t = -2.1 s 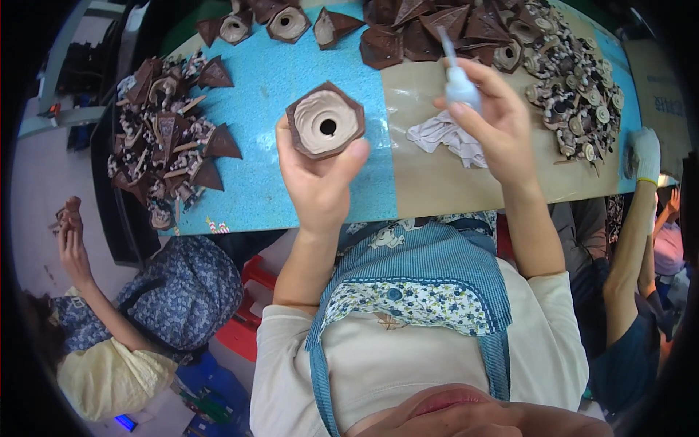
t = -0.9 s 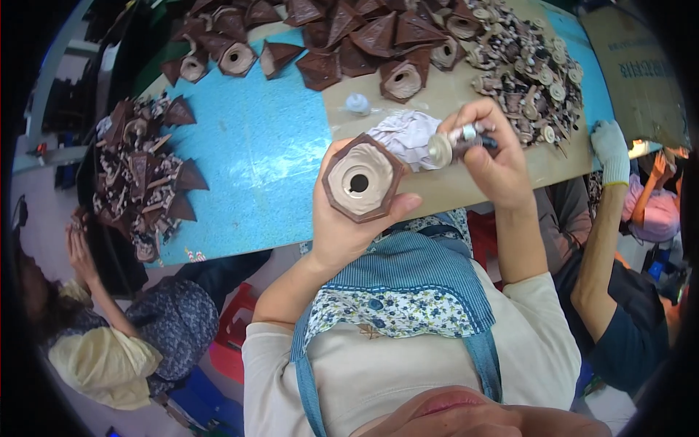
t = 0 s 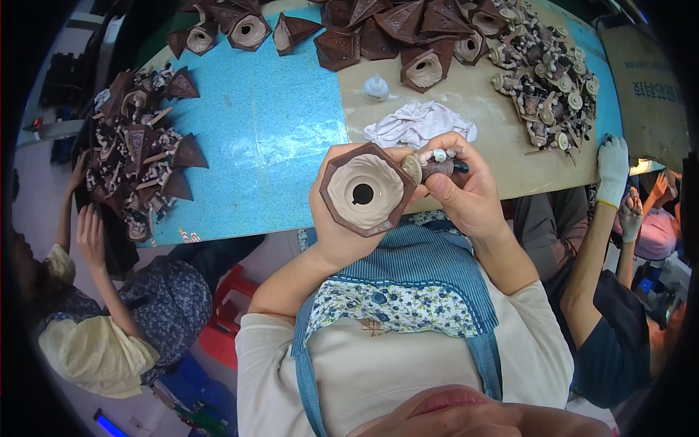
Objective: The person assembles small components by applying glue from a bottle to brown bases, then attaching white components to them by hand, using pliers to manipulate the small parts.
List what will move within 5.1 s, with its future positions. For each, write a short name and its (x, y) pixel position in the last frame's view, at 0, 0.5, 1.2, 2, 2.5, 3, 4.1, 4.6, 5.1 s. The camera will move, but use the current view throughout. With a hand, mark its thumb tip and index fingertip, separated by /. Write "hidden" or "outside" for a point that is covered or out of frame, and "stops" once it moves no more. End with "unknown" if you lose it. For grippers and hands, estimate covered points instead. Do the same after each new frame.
small plastic glue bottle: (376, 87) (376, 87) (376, 87) (376, 87) (376, 87) (376, 87) (443, 100) (513, 139) (475, 194)
brown faceted cone base: (365, 190) (403, 191) (415, 220) (400, 219) (404, 258) (196, 131) (178, 121) stops
small figurine with round foot: (433, 165) (454, 200) (438, 235) (416, 198) (412, 241) (217, 117) (202, 106) stops
brown faceted cone base: (423, 69) (423, 69) (423, 69) (423, 69) (423, 69) (423, 69) (423, 69) (399, 121) (400, 186)
left hand: (419, 203)/(382, 151) (432, 229)/(413, 157) (433, 257)/(434, 184) (425, 260)/(430, 185) (395, 293)/(428, 232) (221, 136)/(193, 127) (396, 75)/(392, 54) (391, 109)/(379, 96) (429, 231)/(411, 155)
right hand: (428, 181)/(426, 151) (444, 209)/(436, 188) (440, 246)/(426, 223) (426, 226)/(401, 175) (432, 258)/(402, 237) (395, 254)/(390, 227) (434, 114)/(442, 91) (501, 153)/(502, 120) (470, 207)/(480, 175)

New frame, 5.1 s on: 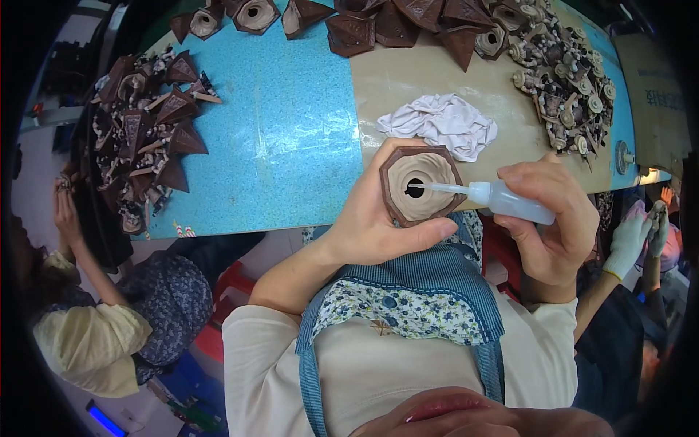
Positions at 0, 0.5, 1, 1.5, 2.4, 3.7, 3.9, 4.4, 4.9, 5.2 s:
small plastic glue bottle: (509, 201) (496, 215) (503, 205) (460, 71) (434, 66) stops
brown faceted cone base: (419, 186) (419, 193) (416, 191) (349, 156) (389, 149) (401, 179) (431, 182) (437, 186) (440, 206) (425, 195)
small figurine with round foot: hidden hidden hidden hidden (517, 97) (511, 185) (483, 210) (435, 222) (450, 226) (453, 193)
left hand: (449, 237)/(432, 152) (448, 242)/(436, 161) (447, 238)/(432, 162) (382, 197)/(336, 109) (448, 174)/(349, 116) (445, 226)/(414, 141) (462, 214)/(433, 141) (460, 214)/(433, 153) (459, 219)/(447, 168) (463, 236)/(445, 158)
right hand: (496, 213)/(513, 180) (493, 221)/(502, 195) (501, 211)/(512, 186) (454, 89)/(455, 56) (515, 102)/(522, 78) (484, 198)/(498, 149) (472, 203)/(487, 174) (452, 227)/(444, 195) (453, 224)/(457, 206) (493, 205)/(457, 168)

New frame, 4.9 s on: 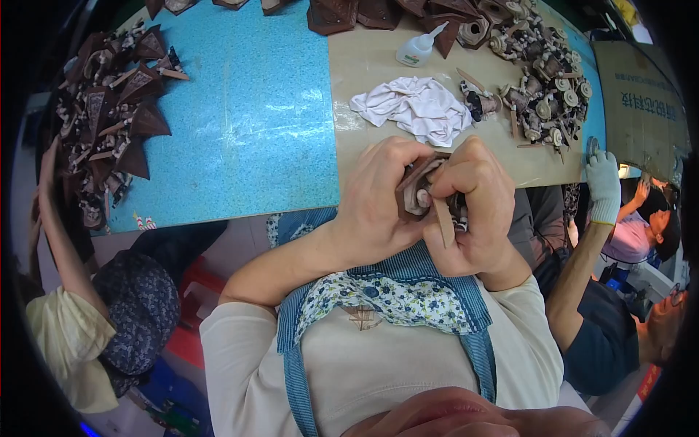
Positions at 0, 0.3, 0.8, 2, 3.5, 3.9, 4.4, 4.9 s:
small plastic glue bottle: (416, 49) (416, 49) (416, 49) (499, 136) (431, 57) (396, 51) stops
brown faceted cone base: (418, 190) (401, 178) (376, 172) (199, 42) stops
small figurine with round foot: (443, 205) (434, 171) (404, 156) (221, 18) stops
brown faceted cone base: (331, 15) (331, 15) (331, 15) (382, 158) (306, 142) (317, 117) (354, 115) (318, 99)
small figurine with round foot: (481, 101) (481, 101) (481, 101) (481, 101) hidden hidden (489, 114) (487, 116)
left hand: (436, 205)/(426, 151) (443, 221)/(424, 141) (399, 209)/(384, 126) (394, 187)/(396, 118) (341, 185)/(308, 95) (346, 151)/(289, 73) (389, 128)/(319, 87) (353, 119)/(301, 70)
right hand: (432, 209)/(440, 188) (474, 189)/(444, 148) (425, 181)/(425, 121) (490, 151)/(498, 107) (421, 73)/(422, 38) (459, 79)/(468, 47) (474, 118)/(483, 97) (471, 117)/(495, 104)

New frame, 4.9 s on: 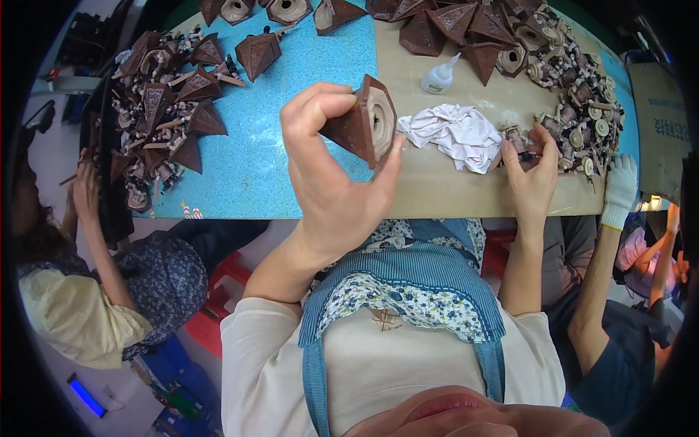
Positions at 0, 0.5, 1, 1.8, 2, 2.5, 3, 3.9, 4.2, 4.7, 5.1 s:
brown faceted cone base: (366, 121) (358, 145) (357, 152) (441, 179) (443, 181) (444, 207) (445, 189) (448, 166) (443, 171) (429, 194) (221, 111)
small figurine with round foot: (522, 143) (534, 147) (541, 147) (470, 201) (463, 209) (463, 226) (471, 184) (479, 165) (470, 166) (448, 195) (349, 154)
left hand: (396, 141)/(351, 98) (411, 123)/(322, 152) (418, 130)/(305, 163) (469, 210)/(448, 147) (471, 212)/(450, 149) (467, 225)/(458, 172) (467, 233)/(465, 175) (471, 178)/(440, 137) (470, 204)/(453, 148) (415, 228)/(443, 180) (304, 67)/(287, 32)
right hand: (507, 143)/(530, 131) (516, 148)/(536, 135) (527, 160)/(542, 132) (465, 210)/(469, 183) (459, 222)/(461, 191) (462, 238)/(465, 218) (472, 200)/(473, 173) (472, 165)/(484, 147) (464, 174)/(467, 154) (468, 212)/(448, 195) (436, 95)/(441, 59)

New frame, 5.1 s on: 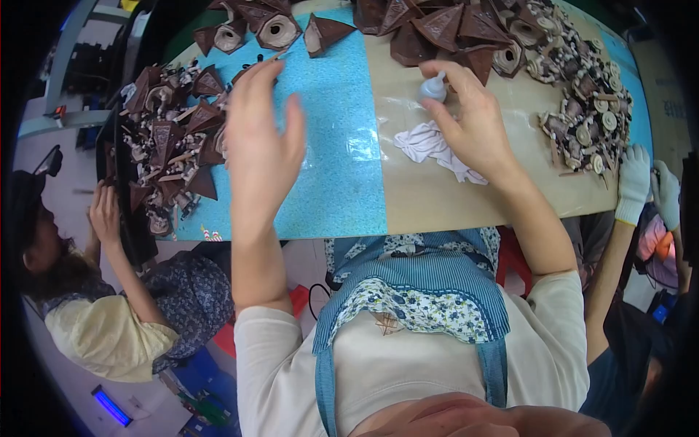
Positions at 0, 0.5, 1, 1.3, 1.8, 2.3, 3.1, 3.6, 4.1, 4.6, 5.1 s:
small plastic glue bottle: (434, 90) (498, 108) (517, 183) (499, 221) (495, 227) (505, 122) (464, 96) stops
small figurine with round foot: (349, 177) (237, 149) stops
brown faceted cone base: (325, 34) (334, 60) (409, 195) (421, 203) (428, 205) (399, 190) (399, 150) (360, 145) (304, 141) (393, 145) (455, 206)
small figurine with round foot: hidden hidden hidden hidden hidden hidden (549, 124) (563, 145) (537, 159) (522, 170) (484, 234)
left hand: (295, 95)/(274, 64) (318, 49)/(316, 53) (413, 209)/(413, 145) (449, 253)/(430, 172) (456, 252)/(440, 176) (429, 229)/(396, 168) (419, 178)/(379, 119) (402, 148)/(304, 159) (382, 111)/(218, 179) (424, 201)/(365, 117) (458, 252)/(462, 189)
right hand: (430, 106)/(431, 69) (482, 118)/(486, 80) (502, 201)/(514, 162) (489, 231)/(502, 200) (491, 232)/(494, 210) (495, 139)/(499, 104) (550, 134)/(557, 112) (542, 150)/(558, 136) (513, 172)/(534, 150) (502, 194)/(520, 157) (483, 238)/(475, 220)

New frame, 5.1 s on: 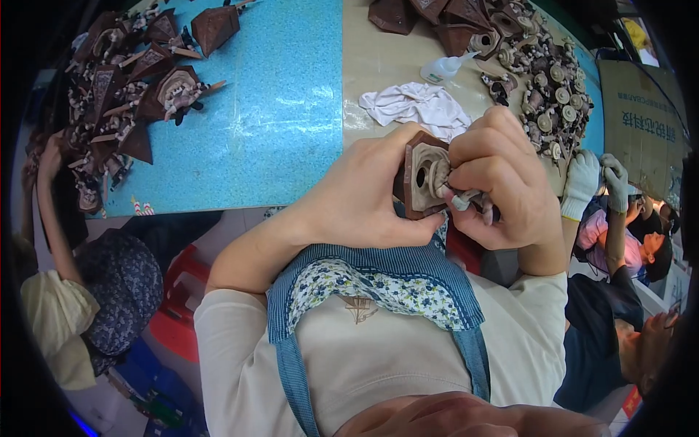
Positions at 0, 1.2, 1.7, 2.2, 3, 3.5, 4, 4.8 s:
small plastic glue bottle: (441, 69) (441, 69) (441, 69) (441, 69) (441, 69) (441, 69) (441, 69) (458, 130)
brown faceted cone base: (425, 175) (411, 178) (396, 150) (409, 196) (393, 197) (387, 159) (339, 128) (252, 78)
small figurine with round foot: (467, 200) (443, 186) (429, 160) (429, 193) (420, 179) (407, 154) (360, 109) (281, 47)
brown faceted cone base: (390, 15) (390, 15) (390, 15) (390, 15) (390, 15) (390, 15) (390, 15) (369, 118)
left hand: (431, 222)/(438, 155) (429, 219)/(427, 154) (421, 181)/(399, 119) (416, 248)/(441, 181) (411, 243)/(425, 155) (416, 190)/(395, 117) (299, 69)/(326, 7) (356, 71)/(393, 90)
right hand: (463, 206)/(463, 182) (437, 195)/(441, 167) (413, 176)/(431, 146) (447, 192)/(426, 167) (429, 198)/(420, 144) (425, 162)/(419, 116) (435, 91)/(461, 56) (455, 150)/(437, 99)

